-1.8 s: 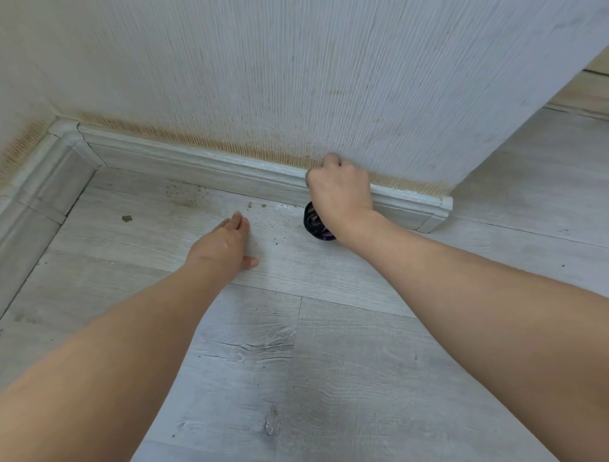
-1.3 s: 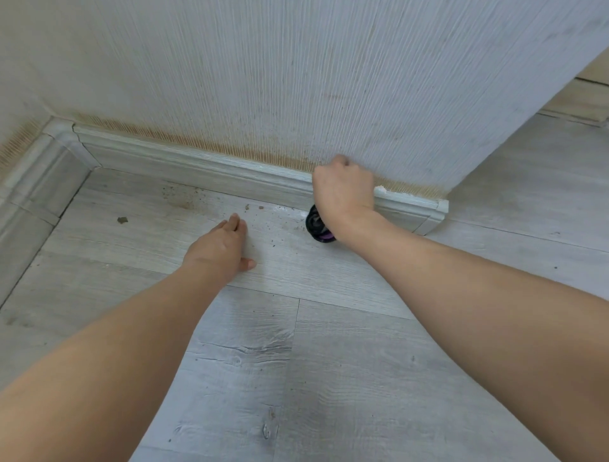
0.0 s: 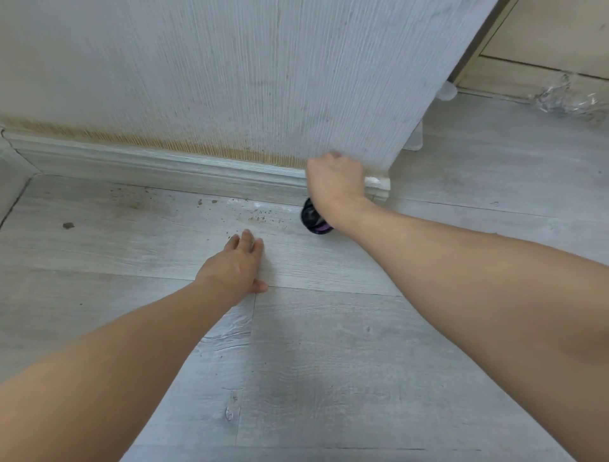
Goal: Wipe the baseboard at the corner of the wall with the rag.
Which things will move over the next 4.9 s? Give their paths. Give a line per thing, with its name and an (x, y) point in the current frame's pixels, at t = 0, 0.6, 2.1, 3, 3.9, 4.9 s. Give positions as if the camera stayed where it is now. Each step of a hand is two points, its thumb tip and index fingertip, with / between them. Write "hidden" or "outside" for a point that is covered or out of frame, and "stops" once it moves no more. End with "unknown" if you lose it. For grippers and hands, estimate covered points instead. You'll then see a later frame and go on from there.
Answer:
gray and purple rag: (316, 212) (362, 212) (386, 203) (351, 245) (406, 205) (386, 218)
left hand: (267, 280)/(258, 231) (266, 283)/(259, 231) (266, 284)/(261, 232) (349, 238)/(343, 221) (340, 224)/(332, 218) (314, 245)/(310, 234)
right hand: (332, 175)/(322, 174) (382, 185)/(374, 188) (393, 186)/(382, 183) (358, 209)/(362, 209) (411, 169)/(416, 177) (401, 187)/(395, 184)

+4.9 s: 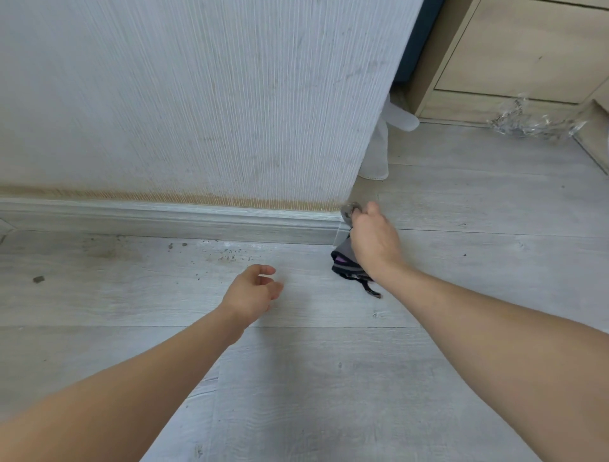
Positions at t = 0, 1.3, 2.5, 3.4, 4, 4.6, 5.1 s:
gray and purple rag: (349, 250) (334, 248) (321, 248) (265, 271) (158, 242) (106, 229) (46, 230)
left hand: (279, 282)/(276, 271) (227, 311)/(222, 273) (228, 311)/(222, 273) (264, 264)/(267, 259) (85, 264)/(83, 276) (50, 330)/(30, 294) (51, 331)/(29, 296)
right hand: (359, 220)/(355, 216) (329, 216)/(318, 209) (335, 249)/(328, 230) (268, 257)/(268, 195) (157, 236)/(171, 223) (103, 221)/(119, 225) (32, 224)/(64, 222)

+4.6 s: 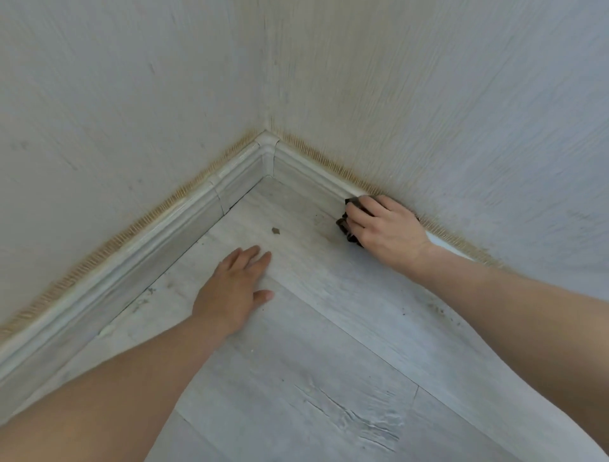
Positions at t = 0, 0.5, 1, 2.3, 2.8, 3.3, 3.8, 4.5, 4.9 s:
gray and purple rag: (354, 222) (312, 198) (282, 181) (305, 195) (316, 203) (314, 203) (315, 204) (374, 244) (358, 231)
left hand: (275, 285)/(271, 243) (274, 286)/(269, 243) (270, 289)/(267, 246) (275, 286)/(267, 244) (276, 287)/(266, 244) (276, 288)/(266, 244) (275, 288)/(266, 245) (314, 310)/(317, 272) (318, 316)/(317, 278)
right hand: (363, 217)/(361, 222) (314, 191)/(320, 195) (291, 177)/(289, 177) (313, 195)/(308, 191) (327, 199)/(318, 194) (324, 199)/(316, 194) (328, 202)/(321, 199) (385, 236)/(378, 231) (366, 228)/(365, 226)

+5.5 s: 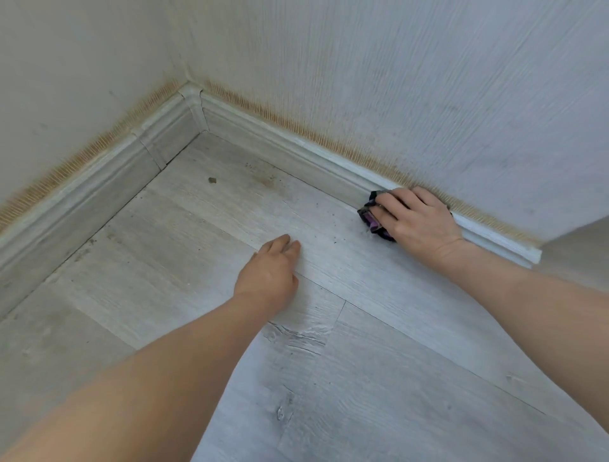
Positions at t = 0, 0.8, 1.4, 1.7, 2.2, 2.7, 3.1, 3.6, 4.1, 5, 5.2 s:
gray and purple rag: (377, 215) (382, 218) (404, 230) (414, 234) (419, 238) (445, 250) (483, 274) (473, 273) (534, 329) (489, 318) (495, 317)
left hand: (287, 265)/(296, 230) (291, 268)/(300, 235) (342, 288)/(351, 254) (343, 288)/(352, 255) (348, 290)/(363, 255) (376, 310)/(390, 274) (376, 310)/(390, 274) (376, 310)/(390, 274) (378, 308)/(393, 281) (481, 313)/(493, 289) (511, 343)/(522, 301)
right hand: (391, 203)/(380, 201) (395, 208)/(384, 205) (418, 222)/(407, 219) (433, 229)/(417, 226) (433, 250)/(424, 245) (456, 256)/(450, 261) (497, 270)/(485, 272) (488, 271)/(474, 272) (561, 328)/(530, 290) (513, 302)/(505, 284) (535, 344)/(530, 310)

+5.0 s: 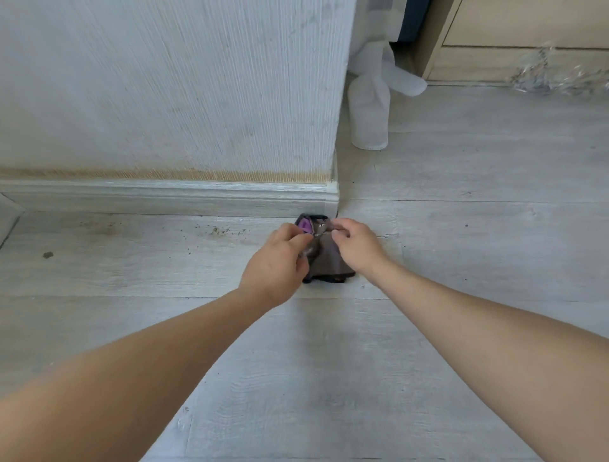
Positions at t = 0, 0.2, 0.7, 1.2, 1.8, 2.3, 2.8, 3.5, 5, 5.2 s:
gray and purple rag: (324, 251) (332, 248) (312, 239) (319, 239) (286, 236) (243, 234) (247, 233) (228, 231) (200, 237) (223, 235)
left hand: (304, 251)/(311, 228) (348, 261)/(346, 225) (324, 247)/(316, 217) (338, 244)/(330, 216) (309, 240)/(302, 213) (261, 236)/(251, 214) (264, 238)/(258, 214) (247, 233)/(240, 211) (237, 233)/(233, 217) (260, 234)/(258, 217)
right hand: (336, 230)/(333, 218) (373, 251)/(365, 228) (372, 253)/(362, 220) (365, 253)/(361, 223) (330, 241)/(334, 215) (330, 250)/(336, 217) (329, 248)/(336, 218) (330, 250)/(337, 218) (279, 253)/(287, 233) (279, 253)/(287, 233)

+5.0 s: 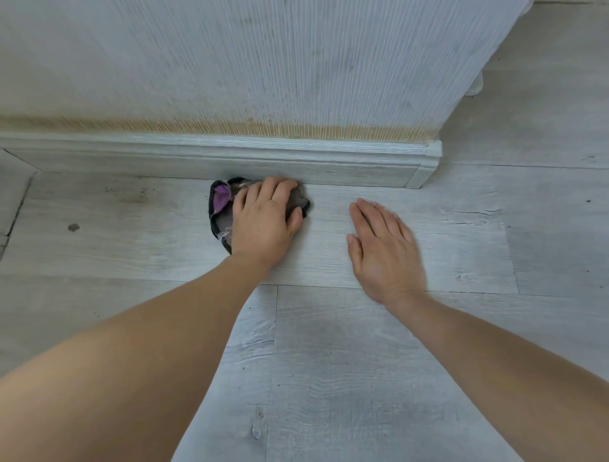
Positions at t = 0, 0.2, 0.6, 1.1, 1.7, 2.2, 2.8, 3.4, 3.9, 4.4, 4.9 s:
gray and purple rag: (253, 210) (280, 207) (236, 207) (230, 204) (174, 205) (212, 205) (183, 199) (155, 201) (164, 201) (120, 206) (118, 204)
left hand: (298, 205)/(291, 184) (327, 207)/(323, 185) (279, 194)/(268, 183) (271, 189)/(260, 175) (212, 191)/(209, 179) (254, 192)/(252, 178) (224, 190)/(219, 177) (194, 184)/(190, 169) (202, 185)/(199, 171) (158, 184)/(153, 173) (158, 184)/(153, 176)
right hand: (353, 232)/(357, 205) (353, 232)/(357, 205) (355, 232)/(358, 205) (354, 232)/(357, 206) (353, 232)/(356, 206) (340, 229)/(346, 202) (264, 211)/(269, 189) (264, 211)/(269, 190) (264, 211)/(269, 188) (265, 213)/(267, 190) (210, 205)/(201, 184)

